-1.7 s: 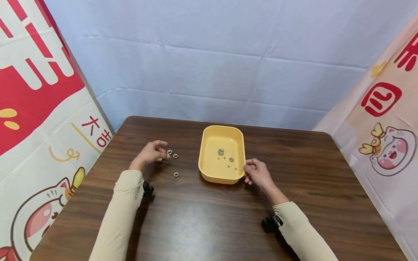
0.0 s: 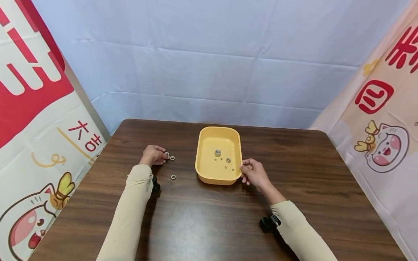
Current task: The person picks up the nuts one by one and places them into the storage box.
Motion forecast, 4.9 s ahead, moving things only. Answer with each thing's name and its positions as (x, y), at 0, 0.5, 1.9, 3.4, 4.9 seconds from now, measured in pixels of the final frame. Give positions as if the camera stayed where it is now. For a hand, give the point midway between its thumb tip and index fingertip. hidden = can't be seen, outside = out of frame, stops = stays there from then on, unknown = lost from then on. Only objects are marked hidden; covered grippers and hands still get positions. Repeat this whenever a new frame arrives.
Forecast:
silver hex nut: (167, 155) (166, 154) (169, 156) (199, 147) hidden
left hand: (173, 154) (172, 156) (174, 157) (205, 149) (220, 156)

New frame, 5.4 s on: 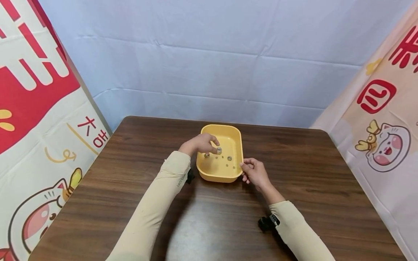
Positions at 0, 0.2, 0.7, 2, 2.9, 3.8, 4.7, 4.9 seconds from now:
left hand: (224, 150) (224, 154) (221, 152) (197, 152) (181, 157) stops

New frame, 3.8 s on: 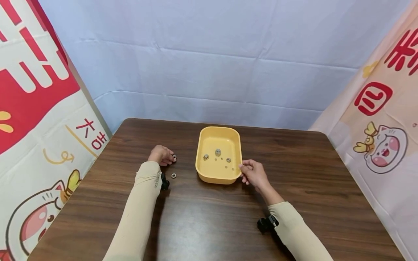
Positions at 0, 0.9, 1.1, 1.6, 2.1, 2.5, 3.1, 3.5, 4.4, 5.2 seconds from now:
silver hex nut: (174, 157) (174, 159) (174, 159) (174, 157) (175, 154) (175, 152) (183, 149) (191, 146) (208, 145) hidden
left hand: (180, 157) (180, 158) (180, 157) (180, 155) (179, 152) (180, 152) (188, 151) (196, 148) (213, 147) (220, 148)

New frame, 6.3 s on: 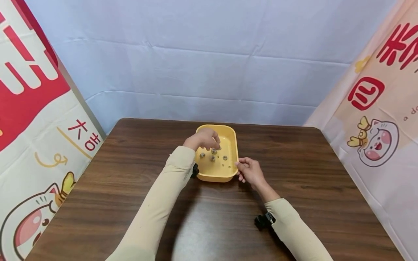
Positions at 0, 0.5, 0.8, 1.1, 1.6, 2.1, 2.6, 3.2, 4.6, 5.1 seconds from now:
left hand: (225, 147) (224, 148) (218, 150) (209, 151) (200, 157) (194, 160) (184, 165) (173, 175) (179, 175) (179, 172)

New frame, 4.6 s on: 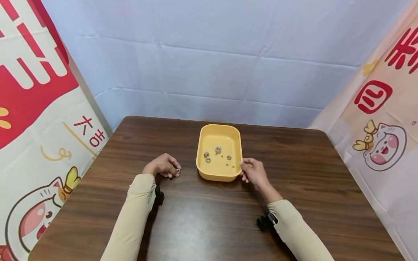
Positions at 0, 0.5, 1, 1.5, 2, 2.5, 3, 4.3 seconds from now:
silver hex nut: (178, 171) (179, 168) (178, 161) (183, 159) (191, 156) (200, 154) (204, 149) (208, 154)
left hand: (184, 172) (184, 169) (183, 162) (188, 160) (197, 157) (205, 156) (209, 152) (218, 150)

